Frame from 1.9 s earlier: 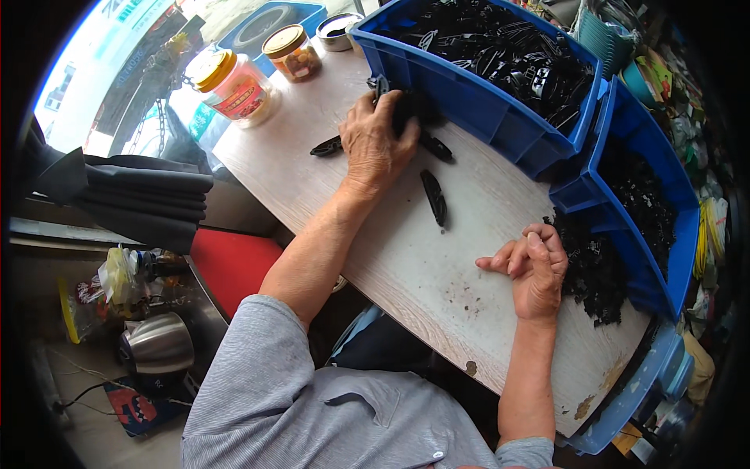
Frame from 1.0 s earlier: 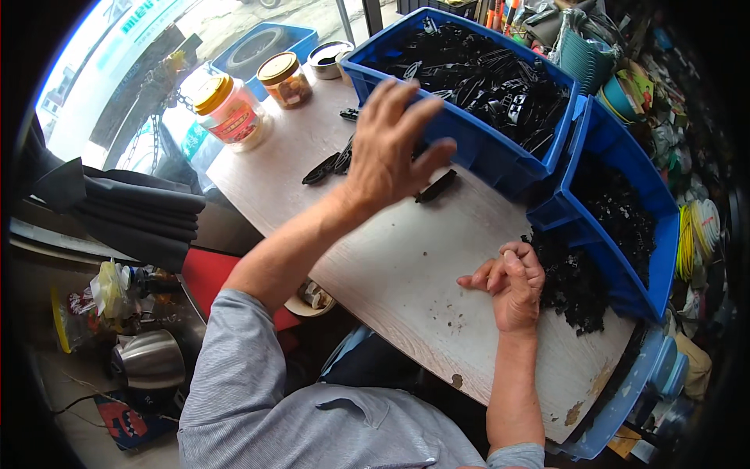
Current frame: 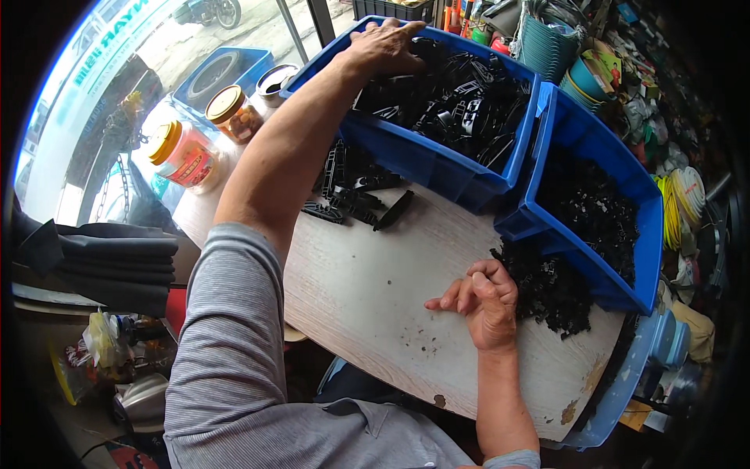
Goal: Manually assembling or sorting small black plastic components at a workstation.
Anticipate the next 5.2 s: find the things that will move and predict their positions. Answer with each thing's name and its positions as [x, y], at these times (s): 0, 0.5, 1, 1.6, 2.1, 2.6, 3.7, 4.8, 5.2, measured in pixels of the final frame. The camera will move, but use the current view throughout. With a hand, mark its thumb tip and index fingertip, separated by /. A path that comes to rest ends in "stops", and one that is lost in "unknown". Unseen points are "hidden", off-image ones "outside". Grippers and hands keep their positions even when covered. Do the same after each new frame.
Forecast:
handful of black plastic parts: hidden [403, 73] [406, 71] [403, 62] [387, 32] [289, 87] hidden hidden hidden
handful of black plastic parts: hidden hidden hidden hidden hidden hidden [381, 85] [361, 50] [286, 108]
left hand: [419, 64]/[419, 32] [415, 70]/[417, 48] [415, 72]/[415, 52] [412, 67]/[409, 48] [394, 43]/[385, 28] [307, 98]/[290, 83] [384, 106]/[381, 68] [374, 60]/[367, 39] [309, 113]/[296, 89]

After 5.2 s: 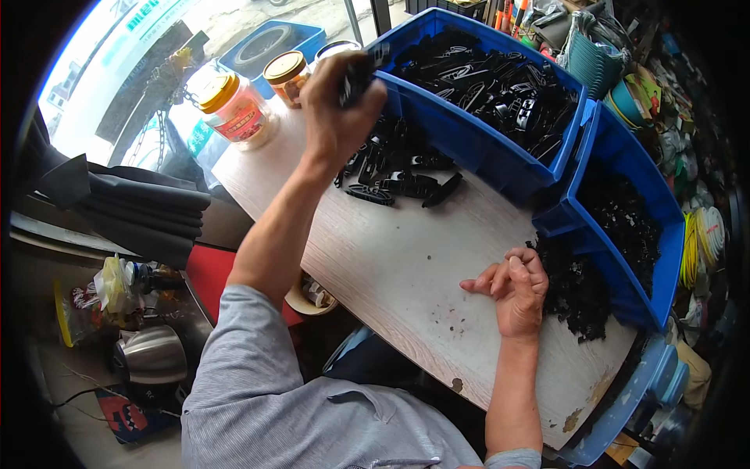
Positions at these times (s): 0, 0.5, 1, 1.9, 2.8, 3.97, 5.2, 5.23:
handful of black plastic parts: [359, 75] [388, 153] hidden hidden hidden hidden hidden hidden
handful of black plastic parts: hidden hidden hidden [509, 109] [515, 109] [496, 54] [424, 159] [427, 161]
left hand: [378, 85]/[369, 60] [411, 160]/[393, 114] [512, 141]/[504, 76] [516, 137]/[506, 89] [516, 130]/[513, 96] [502, 62]/[490, 46] [448, 166]/[430, 123] [450, 171]/[432, 126]

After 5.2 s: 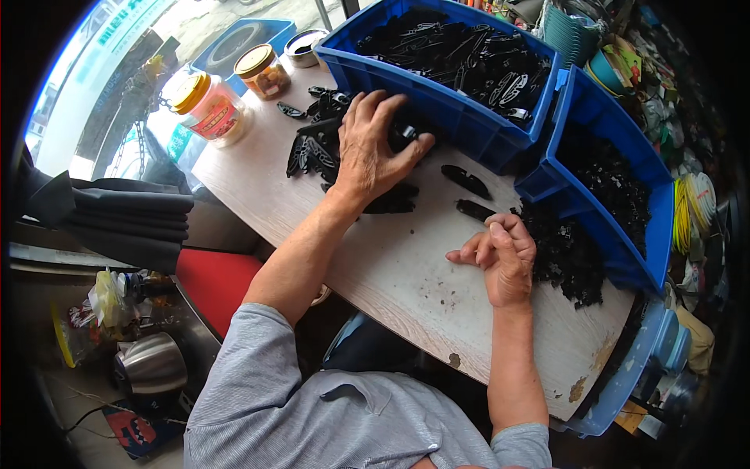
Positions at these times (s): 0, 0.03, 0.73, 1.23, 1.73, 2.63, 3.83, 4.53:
handful of black plastic parts: hidden hidden hidden hidden [505, 78] [492, 64] [410, 8] [383, 120]
left hand: [423, 139]/[401, 98] [425, 144]/[403, 102] [544, 85]/[533, 33] [519, 72]/[506, 38] [520, 86]/[507, 49] [503, 61]/[488, 39] [433, 15]/outside [402, 123]/[383, 92]

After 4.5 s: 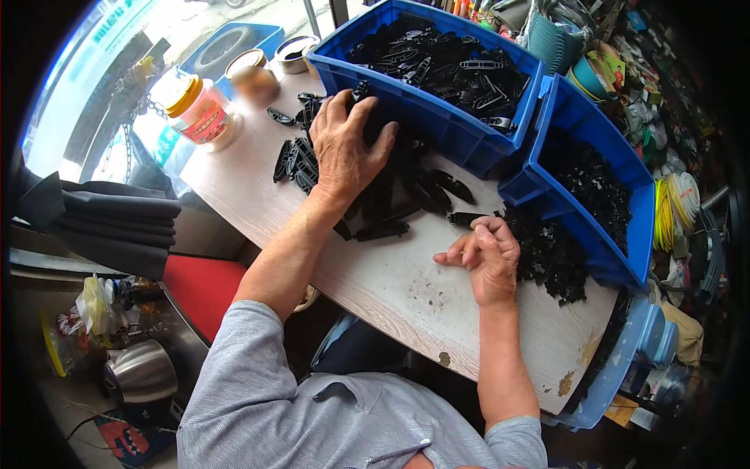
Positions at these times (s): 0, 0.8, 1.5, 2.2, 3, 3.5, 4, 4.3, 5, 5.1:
handful of black plastic parts: hidden hidden [488, 79] [498, 74] [421, 158] [428, 184] hidden hidden hidden hidden
handful of black plastic parts: hidden hidden hidden hidden hidden hidden hidden [448, 78] [460, 88] [459, 85]
left hand: [391, 130]/[374, 99] [514, 97]/[514, 55] [495, 89]/[503, 66] [505, 76]/[498, 55] [427, 163]/[427, 129] [425, 127]/[414, 99] [444, 97]/[455, 58] [445, 99]/[463, 64] [451, 105]/[479, 79] [451, 104]/[478, 80]

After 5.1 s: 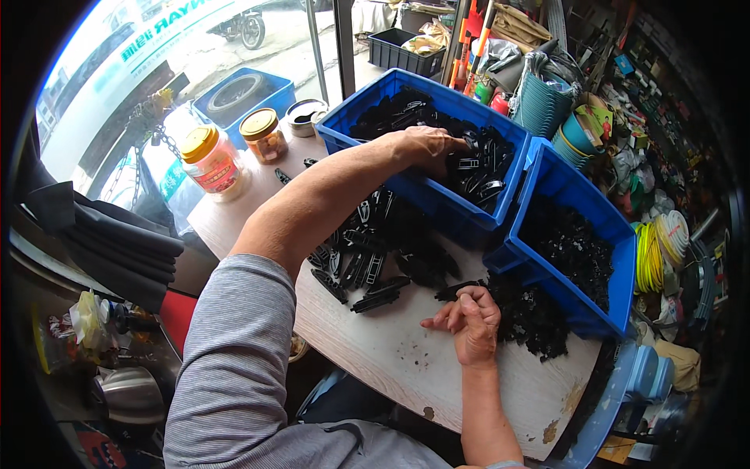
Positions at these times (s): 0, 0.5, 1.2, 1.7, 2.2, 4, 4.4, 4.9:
handful of black plastic parts: [451, 158] [461, 149] [402, 89] [341, 170] [342, 192] hidden hidden hidden
handful of black plastic parts: hidden hidden hidden hidden hidden [522, 171] [499, 155] [475, 115]
left hand: [443, 177]/[469, 152] [450, 163]/[463, 141] [424, 105]/[420, 73] [350, 179]/[337, 151] [364, 187]/[351, 166] [478, 173]/[484, 164] [489, 172]/[492, 162] [484, 129]/[483, 114]

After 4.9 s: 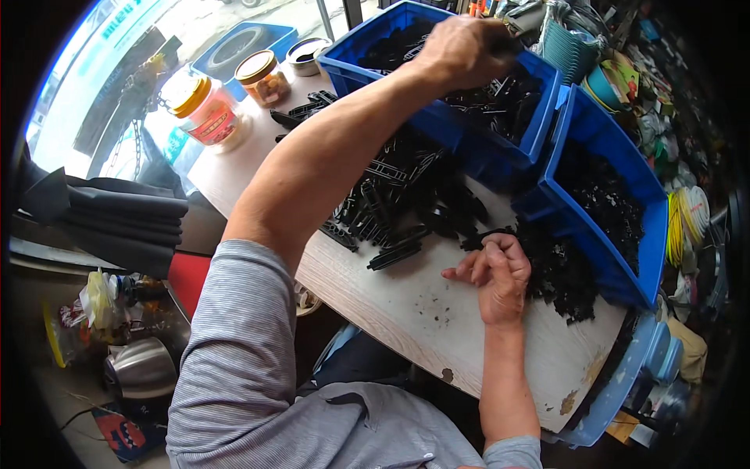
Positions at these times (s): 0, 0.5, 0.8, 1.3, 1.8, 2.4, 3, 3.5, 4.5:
handful of black plastic parts: [502, 45] [380, 71] [400, 126] hidden hidden hidden hidden hidden hidden
handful of black plastic parts: hidden hidden hidden hidden hidden [515, 99] [513, 98] [515, 101] [471, 13]
left hand: [512, 59]/[510, 44] [398, 82]/[385, 57] [405, 134]/[400, 105] [446, 144]/[444, 98] [530, 116]/[538, 77] [512, 115]/[522, 79] [510, 113]/[522, 84] [508, 110]/[521, 88] [476, 34]/outside

